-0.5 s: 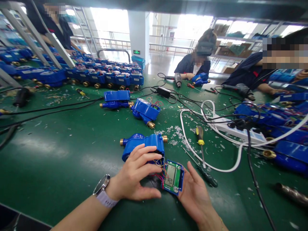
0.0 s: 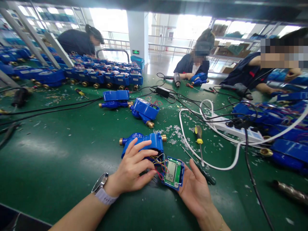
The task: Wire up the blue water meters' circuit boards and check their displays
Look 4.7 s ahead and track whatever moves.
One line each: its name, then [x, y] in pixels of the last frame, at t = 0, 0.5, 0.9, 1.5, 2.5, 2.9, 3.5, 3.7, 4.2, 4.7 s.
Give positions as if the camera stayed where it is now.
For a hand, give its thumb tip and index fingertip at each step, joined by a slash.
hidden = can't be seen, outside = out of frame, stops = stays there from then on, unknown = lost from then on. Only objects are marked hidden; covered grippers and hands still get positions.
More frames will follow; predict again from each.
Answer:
blue meter display module with LCD circuit board: [173, 173] [175, 172] [175, 172] [174, 171] [168, 176] [167, 175] [170, 173] [172, 171] [172, 170] [171, 172]
left hand: [153, 168]/[153, 170] [147, 166]/[149, 170] [161, 191]/[153, 176] [154, 171]/[156, 174] [156, 171]/[154, 173] [154, 169]/[153, 173] [149, 170]/[153, 173] [150, 172]/[154, 172] [153, 171]/[154, 174] [154, 167]/[154, 169]
right hand: [187, 158]/[179, 160] [195, 158]/[182, 158] [197, 157]/[182, 158] [194, 158]/[183, 159] [175, 177]/[163, 169] [172, 192]/[161, 172] [171, 187]/[165, 165] [171, 187]/[169, 161] [170, 185]/[172, 159] [171, 187]/[169, 163]

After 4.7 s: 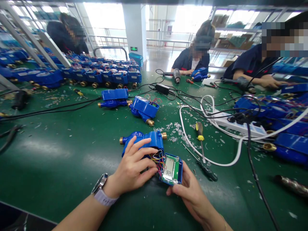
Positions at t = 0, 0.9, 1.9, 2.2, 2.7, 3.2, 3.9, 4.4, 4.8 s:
blue meter display module with LCD circuit board: [172, 170] [173, 176] [169, 183] [170, 176] [173, 174] [173, 173] [172, 171] [168, 168] [165, 174]
left hand: [154, 165]/[155, 167] [159, 173]/[163, 168] [158, 173]/[160, 175] [155, 170]/[155, 169] [160, 178]/[154, 168] [151, 170]/[156, 168] [150, 160]/[149, 156] [155, 172]/[152, 171] [160, 173]/[156, 168]
right hand: [172, 184]/[169, 160] [184, 165]/[163, 179] [176, 169]/[159, 186] [181, 164]/[164, 183] [181, 163]/[166, 182] [180, 163]/[167, 182] [179, 162]/[164, 182] [177, 162]/[154, 173] [162, 179]/[160, 180]

